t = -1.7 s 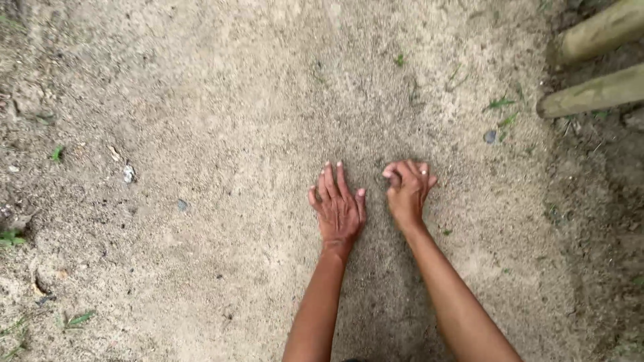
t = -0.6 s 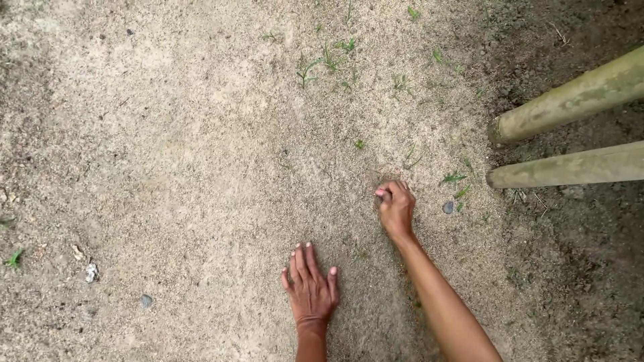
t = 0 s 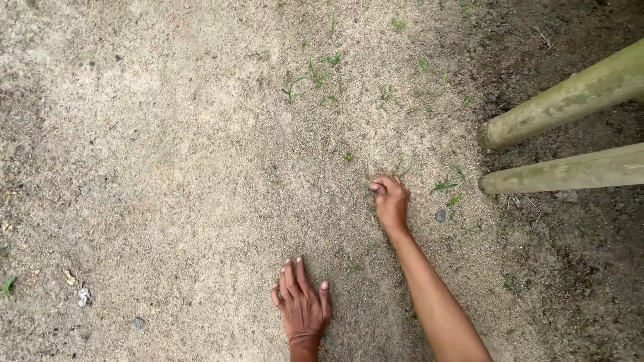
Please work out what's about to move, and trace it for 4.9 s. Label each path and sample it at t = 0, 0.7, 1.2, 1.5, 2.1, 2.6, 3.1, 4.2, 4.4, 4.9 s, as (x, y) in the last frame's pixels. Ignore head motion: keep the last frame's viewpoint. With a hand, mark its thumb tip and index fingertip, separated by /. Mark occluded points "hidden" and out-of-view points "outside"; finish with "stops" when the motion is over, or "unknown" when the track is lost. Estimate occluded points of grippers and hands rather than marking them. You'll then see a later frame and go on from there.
right hand: (377, 182)/(371, 185) (404, 179)/(398, 180) (438, 184)/(436, 178) (454, 193)/(450, 189) (447, 191)/(443, 186) (469, 178)/(468, 167) (495, 219)/(478, 206) (462, 221)/(456, 215) (492, 226)/(479, 218) (489, 233)/(479, 234)

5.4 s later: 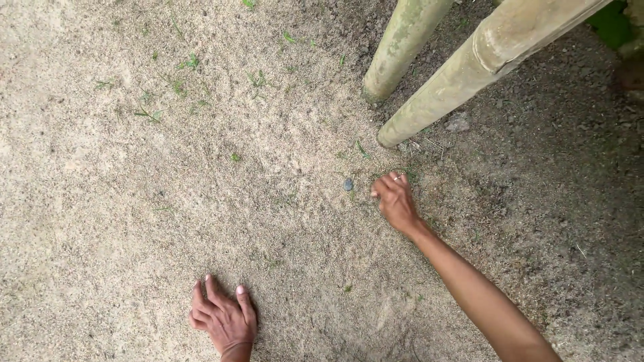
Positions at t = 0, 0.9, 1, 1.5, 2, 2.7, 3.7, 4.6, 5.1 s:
left hand: (239, 287)/(206, 278) (241, 287)/(206, 279) (242, 286)/(205, 278) (242, 287)/(206, 279) (238, 286)/(204, 281) (232, 275)/(198, 273) (238, 276)/(204, 273) stops
right hand: (388, 187)/(376, 188) (411, 144)/(412, 139) (421, 146)/(420, 141) (425, 133)/(424, 129) (456, 119)/(457, 113) (476, 82)/(477, 79) (459, 87)/(455, 81) (470, 139)/(471, 133) (461, 141)/(456, 137)

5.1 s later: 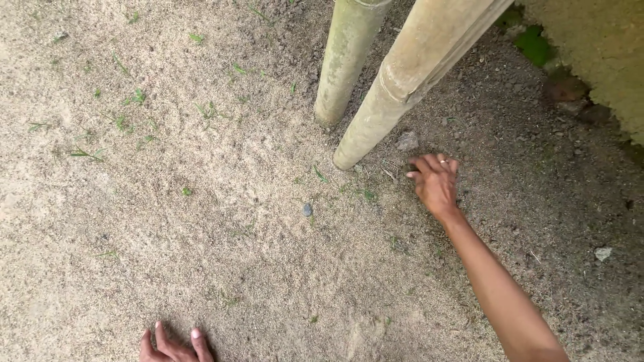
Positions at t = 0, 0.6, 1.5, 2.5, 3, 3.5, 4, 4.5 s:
left hand: (191, 326)/(152, 327) (192, 323)/(153, 323) (197, 317)/(158, 318) (198, 312)/(159, 313) (201, 314)/(161, 308) (239, 287)/(234, 273) (276, 323)/(260, 315) (302, 332)/(280, 303)
right hand: (417, 170)/(412, 166) (397, 166)/(388, 158) (396, 210)/(384, 214) (453, 201)/(436, 194) (447, 243)/(438, 237) (450, 263)/(438, 258) (446, 271)/(439, 267) (488, 263)/(477, 243)

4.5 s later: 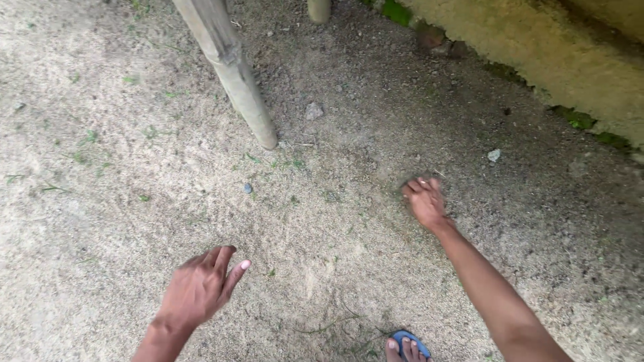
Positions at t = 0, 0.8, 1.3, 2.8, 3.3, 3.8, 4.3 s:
left hand: (245, 265)/(231, 255) (286, 266)/(267, 264) (283, 272)/(269, 264) (290, 277)/(273, 269) (291, 278)/(272, 273) (286, 278)/(271, 270) (248, 293)/(232, 288)
right hand: (416, 201)/(402, 187) (427, 181)/(426, 175) (443, 173)/(436, 170) (431, 233)/(416, 230) (414, 246)/(402, 234) (403, 238)/(389, 233) (372, 202)/(360, 197)

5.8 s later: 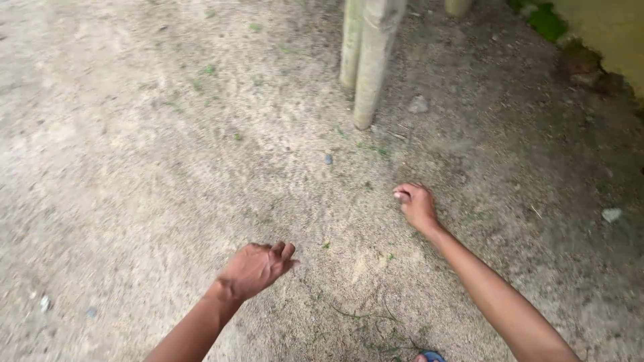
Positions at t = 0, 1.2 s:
left hand: (288, 261)/(282, 253) (262, 121)/(255, 111)
right hand: (403, 196)/(398, 191) (308, 154)/(301, 145)

